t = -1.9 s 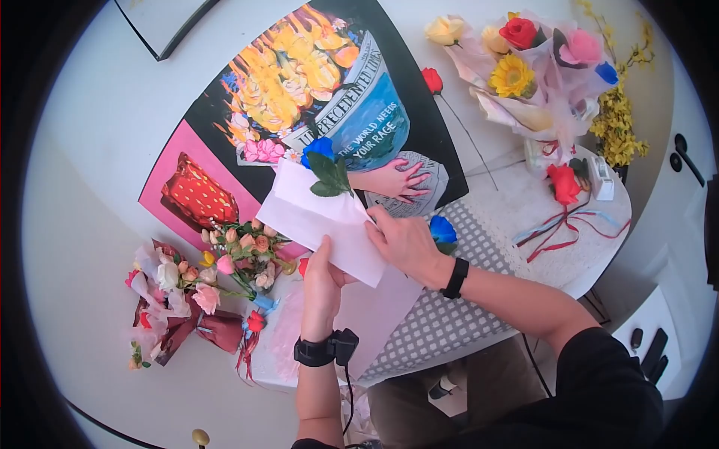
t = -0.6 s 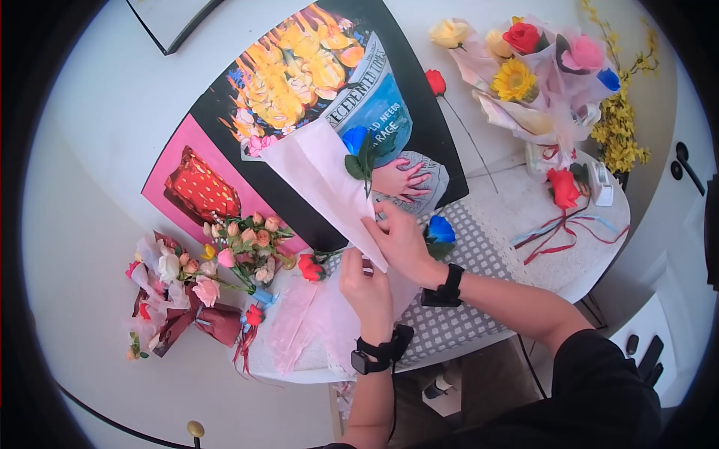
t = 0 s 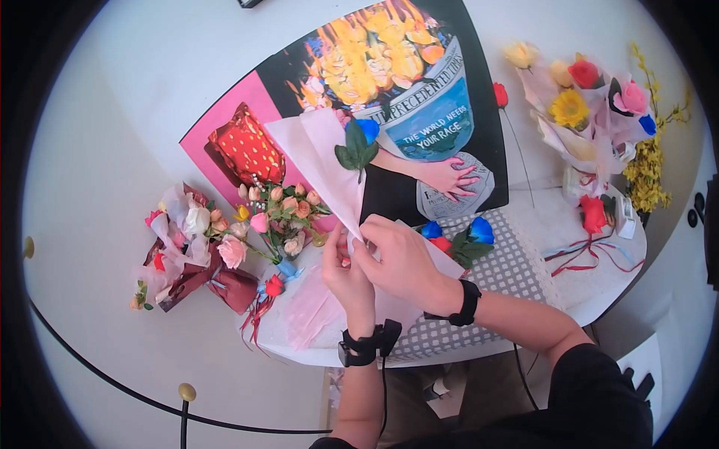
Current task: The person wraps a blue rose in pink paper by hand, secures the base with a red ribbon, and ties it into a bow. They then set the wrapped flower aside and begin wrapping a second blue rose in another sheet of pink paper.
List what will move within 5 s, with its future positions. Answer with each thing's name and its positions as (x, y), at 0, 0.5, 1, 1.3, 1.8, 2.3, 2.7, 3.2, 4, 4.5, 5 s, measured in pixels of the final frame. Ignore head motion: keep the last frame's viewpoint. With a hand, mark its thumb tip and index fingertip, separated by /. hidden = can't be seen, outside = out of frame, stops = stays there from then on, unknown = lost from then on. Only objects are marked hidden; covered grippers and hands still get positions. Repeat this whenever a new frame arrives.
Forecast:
blue rose: (361, 141) (303, 165) (249, 175) (243, 183) (252, 166) (256, 176) (257, 194) (240, 191) (266, 187) (281, 180) (287, 178)
pink wrapping paper sheet: (324, 166) (272, 198) (244, 221) (236, 227) (266, 220) (269, 236) (277, 252) (260, 256) (268, 248) (284, 237) (289, 229)
left hand: (359, 244)/(347, 228) (333, 264)/(322, 250) (307, 282)/(301, 272) (306, 283)/(297, 274) (309, 286)/(305, 265) (310, 299)/(305, 272) (322, 309)/(324, 283) (306, 311)/(314, 287) (329, 300)/(332, 283) (336, 300)/(341, 282) (336, 300)/(339, 282)
right hand: (357, 249)/(369, 249) (306, 258)/(308, 209) (265, 248)/(271, 253) (281, 274)/(290, 256) (305, 275)/(309, 274) (309, 269)/(313, 266) (322, 274)/(324, 270) (321, 277)/(323, 271) (322, 273)/(324, 252) (306, 249)/(305, 245) (301, 238)/(304, 233)

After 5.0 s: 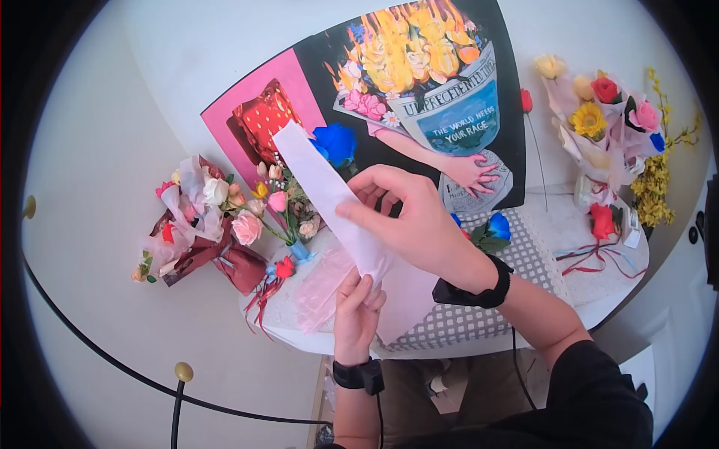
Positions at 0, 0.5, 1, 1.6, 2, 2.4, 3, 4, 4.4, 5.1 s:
blue rose: (334, 148) (365, 146) (330, 153) (329, 151) (338, 158) (338, 167) (321, 172) (321, 175) (331, 175) (343, 169)
pink wrapping paper sheet: (329, 200) (362, 211) (350, 227) (351, 228) (363, 233) (361, 235) (351, 239) (352, 241) (366, 223) (368, 217)
left hand: (365, 278)/(368, 261) (374, 280)/(383, 265) (362, 273)/(369, 261) (363, 275)/(371, 255) (361, 275)/(373, 260) (374, 278)/(376, 261) (366, 273)/(385, 287) (368, 273)/(394, 281) (367, 271)/(391, 290) (387, 281)/(393, 279)
right hand: (351, 204)/(352, 201) (372, 175)/(372, 183) (381, 253)/(398, 250) (385, 248)/(390, 251) (385, 255)/(393, 257) (385, 255)/(392, 258) (388, 256)/(392, 256) (381, 257)/(382, 258) (384, 256)/(383, 256) (382, 263)/(377, 262)

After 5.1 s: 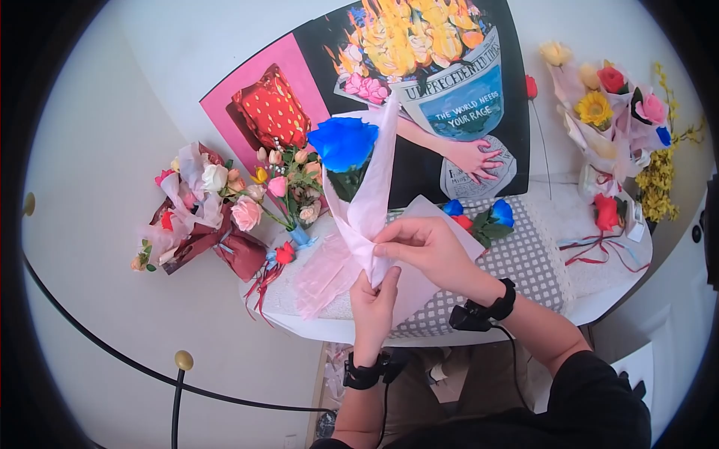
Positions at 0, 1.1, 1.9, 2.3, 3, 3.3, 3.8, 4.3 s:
blue rose: (343, 150) (290, 170) (355, 154) (310, 159) (311, 169) (329, 162) (363, 153) (418, 172)
pink wrapping paper sheet: (368, 200) (348, 183) (403, 169) (359, 163) (357, 178) (375, 186) (389, 201) (389, 203)
left hand: (387, 267)/(393, 264) (356, 268)/(374, 298) (382, 278)/(394, 287) (373, 277)/(385, 298) (361, 280)/(382, 318) (378, 282)/(398, 318) (385, 278)/(409, 276) (387, 274)/(395, 266)
right hand: (382, 247)/(377, 246) (382, 269)/(384, 268) (387, 258)/(383, 260) (384, 255)/(377, 258) (387, 262)/(376, 265) (391, 256)/(382, 257) (393, 257)/(379, 247) (425, 190)/(445, 139)

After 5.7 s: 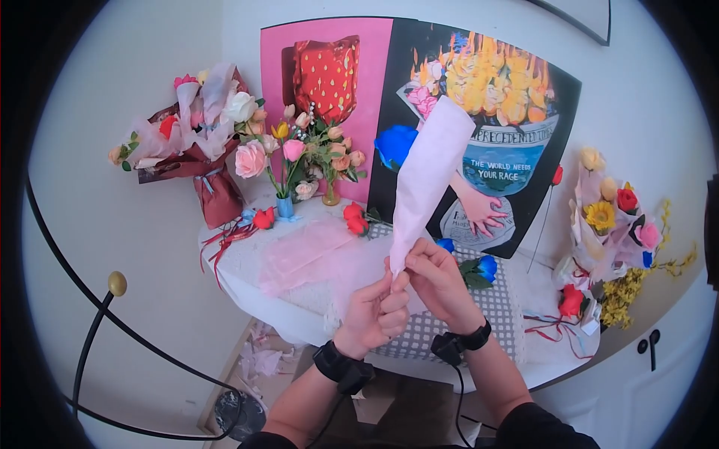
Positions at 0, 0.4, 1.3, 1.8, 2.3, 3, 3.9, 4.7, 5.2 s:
blue rose: (394, 148) (424, 154) (439, 158) (448, 161) (431, 152) (410, 140) (415, 142) (483, 246) (448, 174)
pink wrapping paper sheet: (428, 177) (450, 175) (420, 173) (411, 169) (386, 172) (395, 163) (414, 163) (460, 253) (439, 197)
left hand: (384, 270)/(390, 287) (393, 274)/(397, 270) (374, 281)/(371, 297) (380, 274)/(373, 266) (367, 271)/(383, 282) (402, 232)/(406, 223) (417, 203)/(422, 206) (424, 275)/(426, 281) (427, 235)/(430, 242)
right hand: (414, 256)/(409, 261) (412, 247)/(415, 248) (406, 256)/(400, 254) (392, 250)/(393, 249) (385, 253)/(385, 246) (409, 230)/(420, 212) (419, 249)/(415, 249) (498, 228)/(493, 214) (494, 214)/(486, 221)

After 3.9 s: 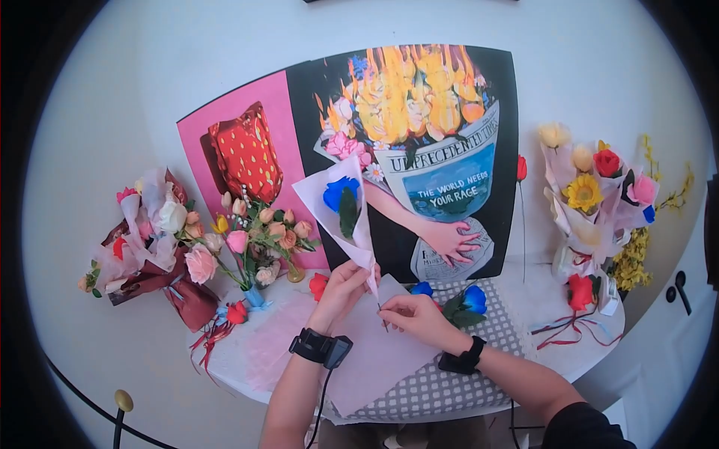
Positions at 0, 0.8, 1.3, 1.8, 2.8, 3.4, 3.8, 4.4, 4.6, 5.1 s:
blue rose: (344, 201) (453, 291) (390, 223) (350, 215) (373, 214) (370, 218) (348, 225) (368, 219) (370, 217) (369, 212)
pink wrapping paper sheet: (351, 224) (429, 308) (389, 252) (361, 244) (387, 242) (384, 247) (370, 249) (380, 248) stops
left hand: (366, 267)/(375, 267) (397, 342)/(403, 345) (388, 299)/(395, 303) (372, 281)/(382, 281) (387, 287)/(394, 279) (382, 287)/(386, 282) (380, 292)/(382, 289) (382, 286)/(388, 282) (386, 289)/(397, 290) (389, 290)/(395, 293)
right hand: (384, 315)/(381, 315) (463, 268)/(453, 253) (457, 248)/(451, 258) (390, 317)/(382, 320) (397, 303)/(393, 308) (396, 304)/(391, 307) (399, 302)/(398, 307) (402, 304)/(397, 309) (401, 307)/(394, 312) (402, 310)/(396, 316)

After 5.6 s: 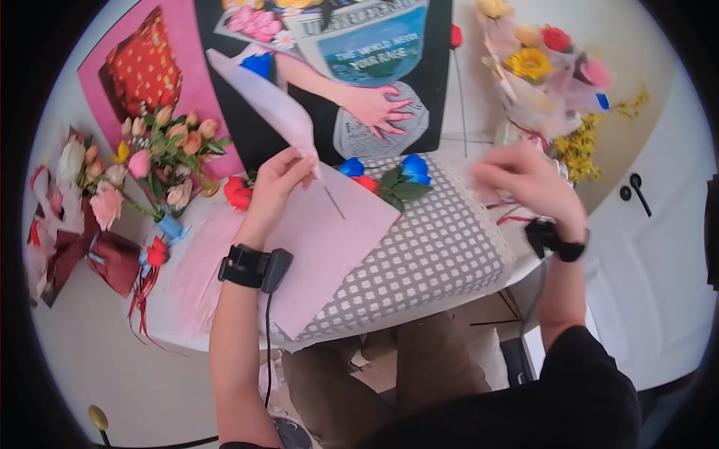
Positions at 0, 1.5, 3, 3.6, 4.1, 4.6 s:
right hand: (477, 171)/(482, 187) (569, 175)/(573, 181) (571, 186)/(567, 191) (568, 186)/(566, 192) (566, 189)/(565, 193) (577, 183)/(573, 188)

